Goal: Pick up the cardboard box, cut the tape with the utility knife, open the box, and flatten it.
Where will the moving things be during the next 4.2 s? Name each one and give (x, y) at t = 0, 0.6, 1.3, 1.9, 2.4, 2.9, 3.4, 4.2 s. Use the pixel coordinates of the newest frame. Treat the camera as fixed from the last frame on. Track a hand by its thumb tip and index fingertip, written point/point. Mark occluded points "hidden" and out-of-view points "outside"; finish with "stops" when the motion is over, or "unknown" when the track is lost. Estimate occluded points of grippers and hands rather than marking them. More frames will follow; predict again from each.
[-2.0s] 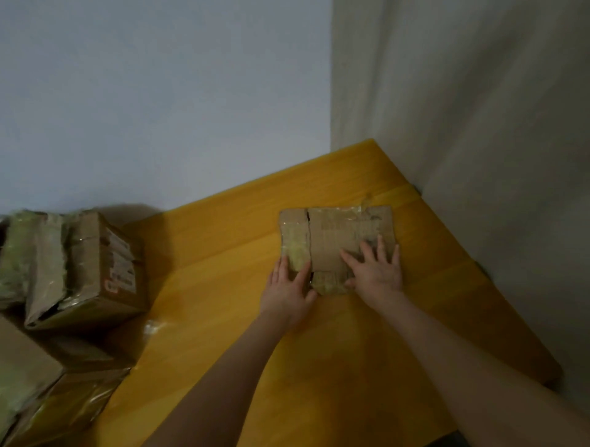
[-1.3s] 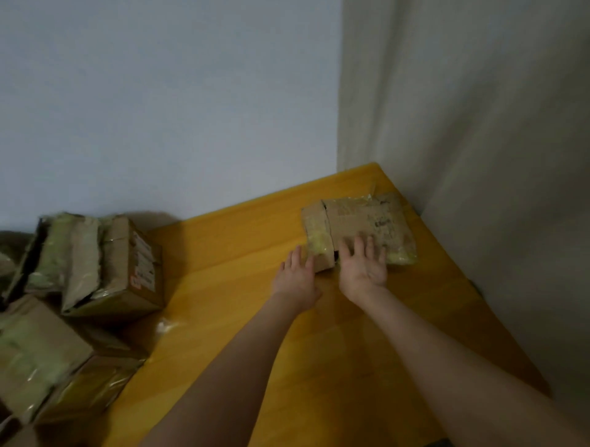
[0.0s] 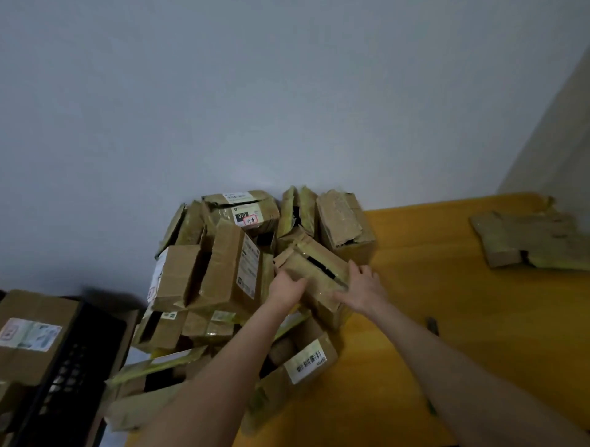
taped cardboard box with white labels: (313, 277) (329, 262) (367, 241) (390, 260) (402, 275) (415, 277) (407, 282) (390, 306)
left hand: (305, 279)/(294, 275) (311, 254)/(303, 265) (326, 220)/(325, 223) (363, 217)/(360, 226) (393, 242)/(397, 256) (385, 289)/(394, 259) (396, 281)/(394, 254) (405, 340)/(390, 282)
right hand: (328, 290)/(352, 257) (369, 266)/(362, 261) (421, 267)/(415, 254) (428, 258)/(423, 258) (432, 274)/(427, 276) (467, 255)/(446, 266) (435, 290)/(437, 286) (420, 313)/(415, 311)

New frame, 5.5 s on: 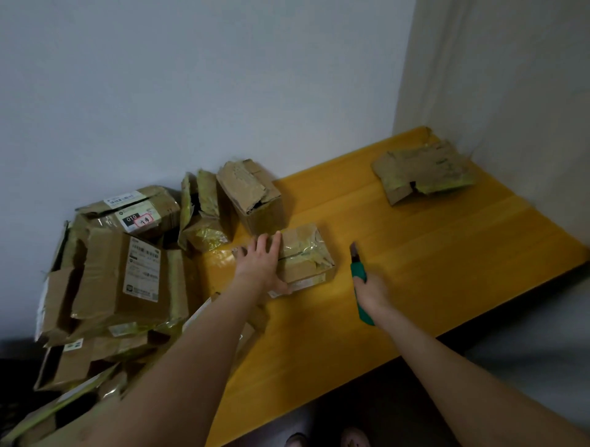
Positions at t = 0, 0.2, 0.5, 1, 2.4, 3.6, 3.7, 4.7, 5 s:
taped cardboard box with white labels: (288, 261) (289, 263) (290, 263) (287, 263) (287, 256) (279, 275) (279, 275) (262, 285) (265, 287)
green utility knife: (361, 286) (350, 274) (348, 267) (338, 257) (331, 273) (293, 225) (298, 226) (271, 302) (274, 307)
left hand: (290, 288)/(276, 227) (295, 286)/(276, 229) (294, 287)/(277, 231) (297, 288)/(276, 232) (308, 278)/(277, 224) (269, 239)/(254, 230) (267, 237)/(254, 231) (243, 248)/(232, 246) (244, 249)/(234, 245)
right hand: (357, 275)/(355, 284) (342, 262)/(346, 249) (344, 261)/(342, 241) (346, 262)/(348, 247) (331, 270)/(335, 272) (295, 226)/(301, 227) (302, 225)/(309, 227) (281, 293)/(276, 273) (288, 293)/(281, 275)

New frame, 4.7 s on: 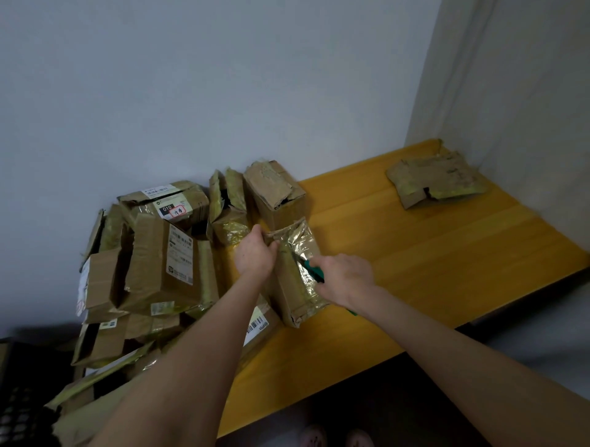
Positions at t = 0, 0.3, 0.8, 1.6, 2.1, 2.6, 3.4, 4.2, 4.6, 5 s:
taped cardboard box with white labels: (291, 273) (294, 274) (288, 269) (294, 243) (288, 257) (295, 259) (292, 263) (296, 260) (301, 245) (314, 257)
green utility knife: (319, 276) (321, 279) (325, 292) (340, 239) (336, 244) (359, 267) (351, 289) (363, 260) (360, 283) (359, 292)
left hand: (276, 238)/(265, 236) (277, 238)/(267, 235) (267, 238)/(259, 234) (258, 236)/(250, 241) (316, 274)/(308, 214) (312, 278)/(311, 225) (313, 285)/(311, 231) (320, 277)/(313, 225) (328, 253)/(295, 207) (309, 261)/(290, 241)
right hand: (315, 277)/(309, 259) (321, 277)/(313, 262) (316, 295)/(313, 279) (335, 238)/(333, 242) (331, 244)/(329, 246) (349, 262)/(354, 246) (337, 276)/(348, 276) (358, 253)/(361, 250) (356, 285)/(363, 283) (316, 247)/(323, 261)

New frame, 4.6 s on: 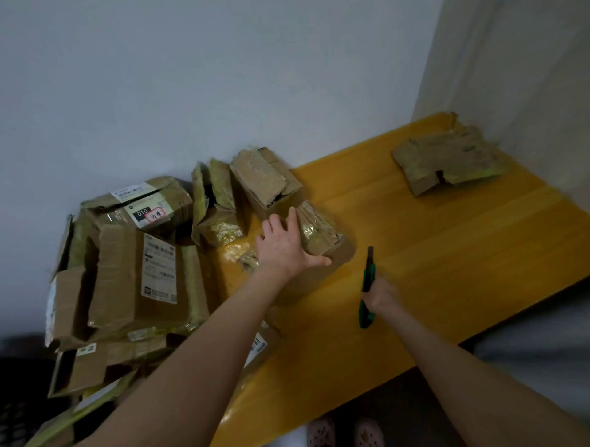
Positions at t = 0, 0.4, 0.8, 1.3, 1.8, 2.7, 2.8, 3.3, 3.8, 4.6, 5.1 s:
taped cardboard box with white labels: (300, 251) (315, 262) (325, 267) (332, 240) (340, 244) (351, 231) (345, 231) (368, 265) (322, 235) (322, 232) (334, 237)
green utility knife: (368, 288) (373, 314) stops
left hand: (331, 259)/(290, 205) (309, 268)/(287, 243) (313, 275)/(294, 235) (315, 233)/(289, 191) (306, 228)/(312, 228) (319, 206)/(321, 215) (301, 204)/(301, 213) (337, 208)/(322, 236) (256, 192)/(247, 182) (280, 236)/(250, 211) (247, 199)/(266, 205)
right hand: (363, 290)/(371, 285) (316, 252)/(325, 265) (340, 267)/(342, 278) (348, 237)/(350, 249) (379, 241)/(377, 252) (388, 220)/(391, 234) (395, 212)/(394, 224) (352, 238)/(397, 176) (385, 208)/(392, 229) (380, 206)/(374, 220) (411, 206)/(384, 237)

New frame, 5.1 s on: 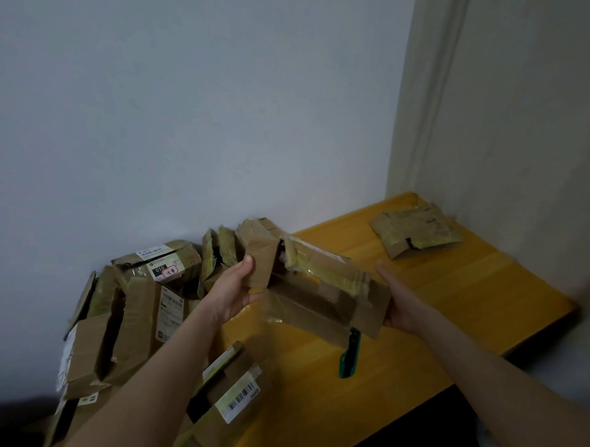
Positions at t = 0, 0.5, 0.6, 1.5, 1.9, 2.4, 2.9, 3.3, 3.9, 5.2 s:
taped cardboard box with white labels: (318, 288) (320, 280) (326, 282) (318, 289) (311, 287) (331, 278) (338, 289) (291, 292) (299, 303) (333, 316)
green utility knife: (350, 350) (350, 350) (350, 350) (350, 350) (350, 350) (350, 350) (350, 350) (350, 350) (361, 311) (402, 311)
left hand: (252, 256)/(265, 261) (269, 263)/(283, 259) (271, 260)/(287, 258) (275, 281)/(253, 273) (263, 272)/(258, 262) (301, 293)/(310, 283) (289, 289)/(280, 297) (256, 296)/(245, 280) (262, 305)/(250, 290) (327, 313)/(310, 295)
right hand: (375, 263)/(359, 289) (354, 277)/(340, 303) (361, 273)/(341, 292) (365, 279)/(356, 280) (362, 278)/(369, 272) (375, 264)/(361, 275) (358, 293)/(357, 287) (371, 312)/(374, 311) (366, 339)/(364, 329) (326, 310)/(324, 292)

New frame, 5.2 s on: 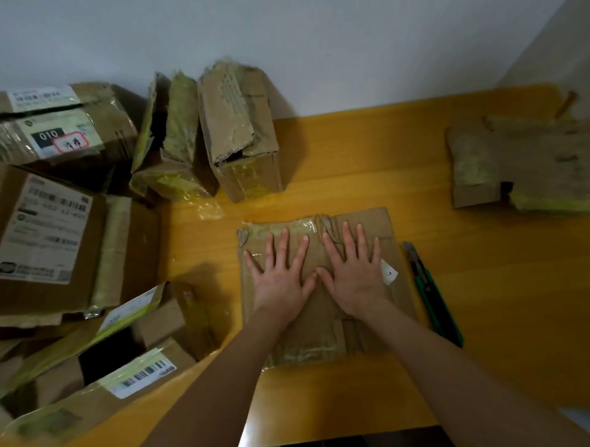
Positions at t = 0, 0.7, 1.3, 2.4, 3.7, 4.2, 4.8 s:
taped cardboard box with white labels: (323, 286) (325, 281) (322, 279) (464, 142) (515, 139) stops
taped cardboard box with ragged flap: (240, 131) (240, 131) (240, 131) (240, 131) (235, 106) (237, 147) (249, 207)
left hand: (317, 269)/(303, 234) (311, 304)/(298, 269) (293, 299)/(267, 261) (422, 134)/(404, 105) (255, 129)/(249, 94) (208, 154)/(191, 143) (193, 239)/(199, 183)
right hand: (318, 265)/(327, 231) (323, 302)/(334, 268) (323, 308)/(334, 267) (583, 146)/outside (277, 128)/(295, 98) (221, 148)/(264, 154) (260, 204)/(288, 203)

